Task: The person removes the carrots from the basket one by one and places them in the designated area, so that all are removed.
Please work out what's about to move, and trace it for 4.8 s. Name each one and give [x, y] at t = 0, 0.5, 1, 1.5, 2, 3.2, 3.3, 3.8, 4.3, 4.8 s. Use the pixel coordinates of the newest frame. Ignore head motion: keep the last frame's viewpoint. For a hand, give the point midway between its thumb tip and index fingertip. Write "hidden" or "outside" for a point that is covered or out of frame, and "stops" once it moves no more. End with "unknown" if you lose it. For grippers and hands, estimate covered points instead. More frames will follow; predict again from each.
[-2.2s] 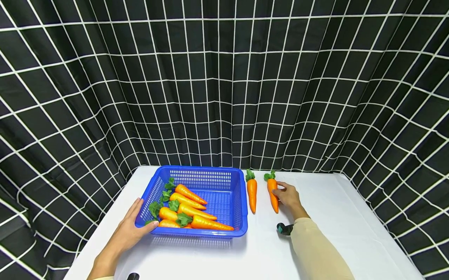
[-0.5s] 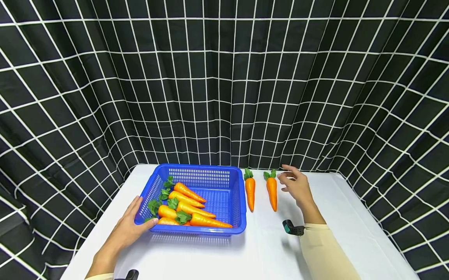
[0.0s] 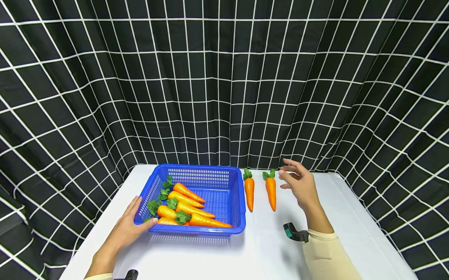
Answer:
right hand: [286, 165] [286, 162] [279, 157] [261, 154] [237, 151] [206, 164] [204, 166] [197, 177] [193, 195] [195, 208]

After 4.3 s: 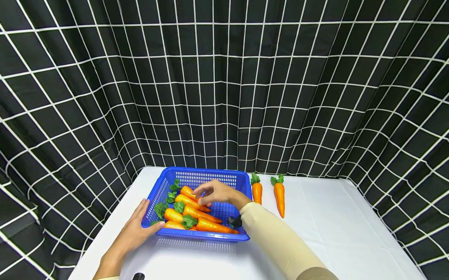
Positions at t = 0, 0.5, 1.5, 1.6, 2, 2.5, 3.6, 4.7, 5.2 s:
orange toy carrot with green leaves: [210, 226] [210, 226] [205, 228] [205, 228] [207, 228] [208, 226] [206, 218] [211, 199] [216, 192]
right hand: [200, 199] [202, 212] [204, 219] [204, 220] [206, 228] [209, 227] [202, 211] [208, 185] [215, 177]

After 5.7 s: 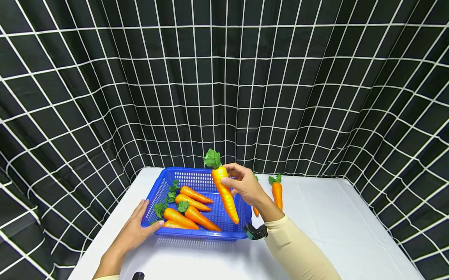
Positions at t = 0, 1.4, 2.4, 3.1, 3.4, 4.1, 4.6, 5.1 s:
orange toy carrot with green leaves: [224, 190] [263, 189] [284, 179] [295, 176] [297, 176] [299, 178] [301, 182] [301, 188]
right hand: [225, 175] [268, 174] [290, 166] [301, 163] [304, 163] [306, 166] [307, 170] [307, 177]

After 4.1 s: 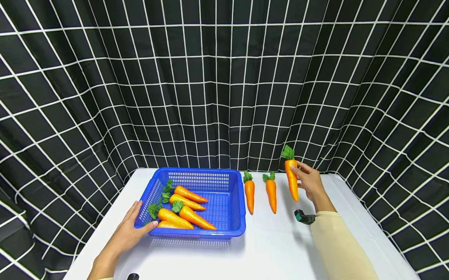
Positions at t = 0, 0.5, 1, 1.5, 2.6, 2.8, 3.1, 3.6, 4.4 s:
orange toy carrot with green leaves: [292, 175] [294, 179] [294, 185] [295, 193] [295, 196] stops
right hand: [298, 163] [299, 167] [299, 174] [299, 183] [298, 186] [299, 186] [299, 188] [300, 187] [306, 177]

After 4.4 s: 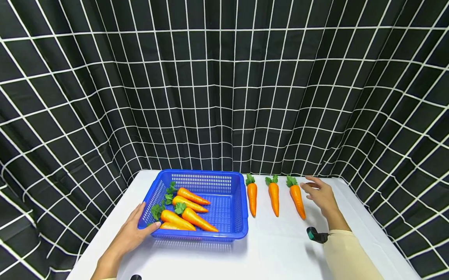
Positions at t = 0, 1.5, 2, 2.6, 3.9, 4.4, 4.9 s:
right hand: [308, 179] [296, 171] [288, 169] [272, 159] [230, 159] [220, 164] [209, 170]

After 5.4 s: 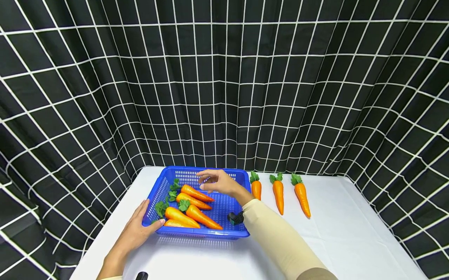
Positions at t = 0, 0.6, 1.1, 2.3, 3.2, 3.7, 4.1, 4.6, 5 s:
orange toy carrot with green leaves: [200, 215] [200, 215] [200, 216] [201, 219] [203, 216] [201, 210] [203, 204] [207, 197] [211, 197]
right hand: [202, 182] [197, 199] [195, 206] [198, 216] [197, 212] [195, 203] [196, 194] [201, 184] [205, 183]

